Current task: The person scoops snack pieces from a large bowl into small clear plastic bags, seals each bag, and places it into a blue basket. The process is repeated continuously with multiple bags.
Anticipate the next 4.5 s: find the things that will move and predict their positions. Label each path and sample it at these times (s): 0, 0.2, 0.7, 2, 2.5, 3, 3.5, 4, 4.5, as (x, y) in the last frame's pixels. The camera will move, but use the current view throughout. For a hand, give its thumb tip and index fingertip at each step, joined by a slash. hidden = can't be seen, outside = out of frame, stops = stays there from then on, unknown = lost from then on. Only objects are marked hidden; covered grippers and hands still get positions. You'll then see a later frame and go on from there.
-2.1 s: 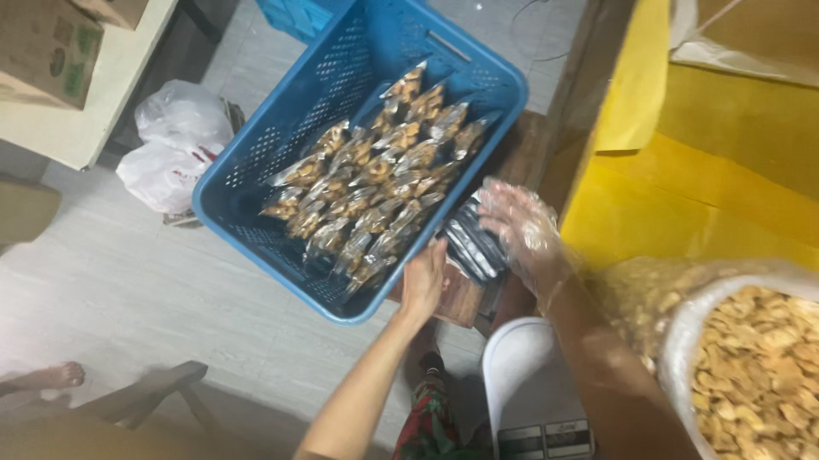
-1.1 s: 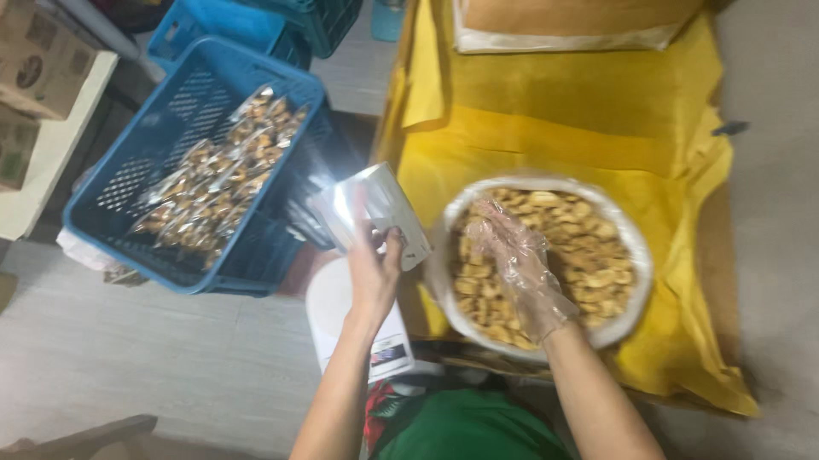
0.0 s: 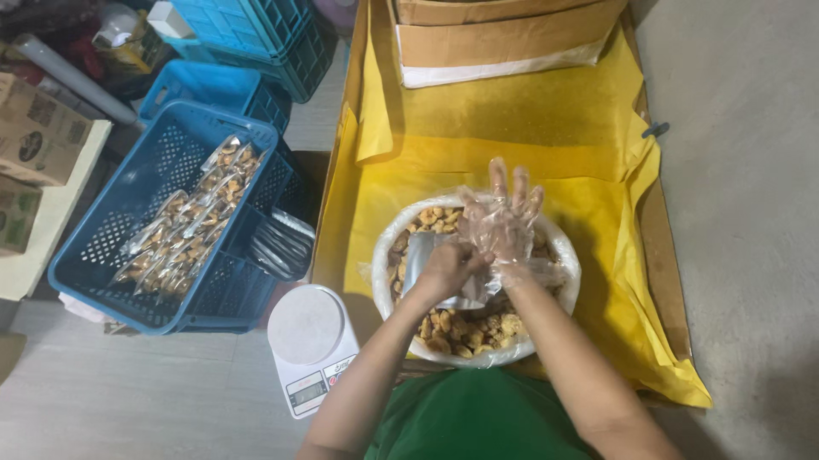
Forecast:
clear and silver plastic pouch: (438, 271) (436, 284) (426, 266) (434, 230) (426, 232) (435, 218) (459, 255) (467, 251) (470, 254)
left hand: (495, 259)/(474, 270) (484, 258)/(480, 267) (483, 261)/(480, 269) (468, 272)/(464, 273) (464, 277)/(470, 262) (432, 275)/(425, 231) (382, 248)/(373, 227) (383, 240)/(392, 230) (395, 240)/(400, 228)
right hand: (463, 212)/(459, 189) (473, 218)/(466, 198) (467, 228)/(460, 198) (486, 269)/(484, 286) (474, 264)/(469, 269) (467, 251)/(465, 252) (522, 252)/(516, 247) (524, 266)/(517, 239) (520, 263)/(520, 250)

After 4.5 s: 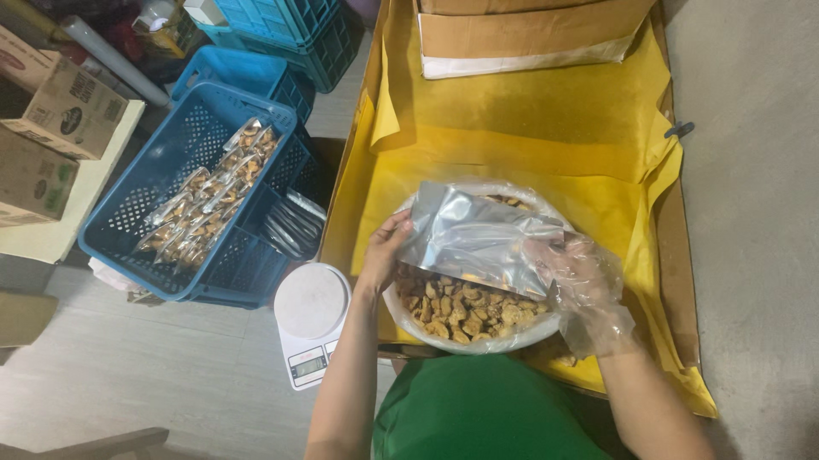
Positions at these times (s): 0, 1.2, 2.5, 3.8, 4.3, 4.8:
clear and silver plastic pouch: (481, 239) (497, 227) (375, 180) (465, 228) (497, 226) (491, 229)
handful of golden snack pieces: hidden hidden hidden (526, 189) (561, 153) (525, 176)
left hand: (408, 222)/(414, 211) (409, 218)/(426, 222) (347, 197)/(359, 151) (449, 237)/(456, 185) (529, 202)/(519, 167) (516, 206)/(511, 170)
right hand: (530, 248)/(531, 236) (570, 213)/(568, 199) (445, 270)/(452, 210) (531, 177)/(520, 159) (586, 115)/(572, 107) (538, 121)/(551, 102)

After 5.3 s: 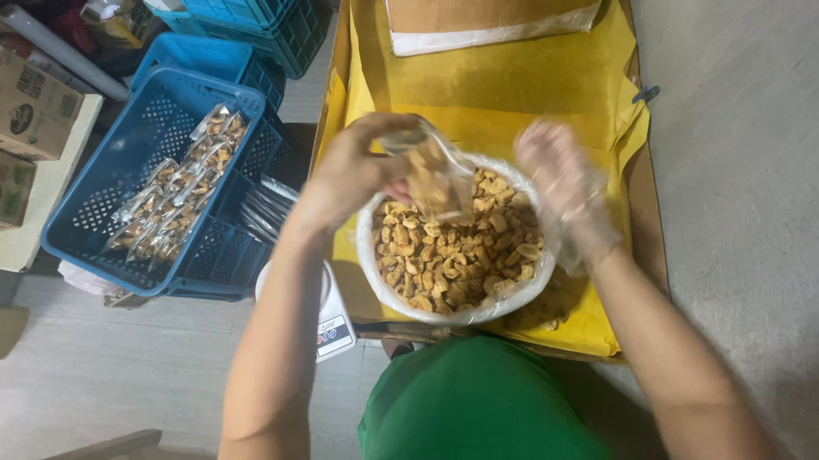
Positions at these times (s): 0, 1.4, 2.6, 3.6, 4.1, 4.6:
clear and silver plastic pouch: (433, 172) (363, 178) (459, 215) (429, 192) (412, 187) (455, 202)
handful of golden snack pieces: hidden (437, 242) (477, 144) hidden hidden hidden
handful of golden snack pieces: hidden hidden hidden hidden (466, 242) (529, 169)
left hand: (411, 166)/(416, 124) (339, 183)/(340, 139) (468, 188)/(453, 150) (417, 182)/(429, 142) (392, 191)/(406, 147) (442, 204)/(451, 158)
right hand: (526, 168)/(526, 140) (451, 252)/(424, 238) (500, 120)/(496, 102) (512, 254)/(492, 221) (471, 254)/(449, 228) (525, 156)/(531, 126)

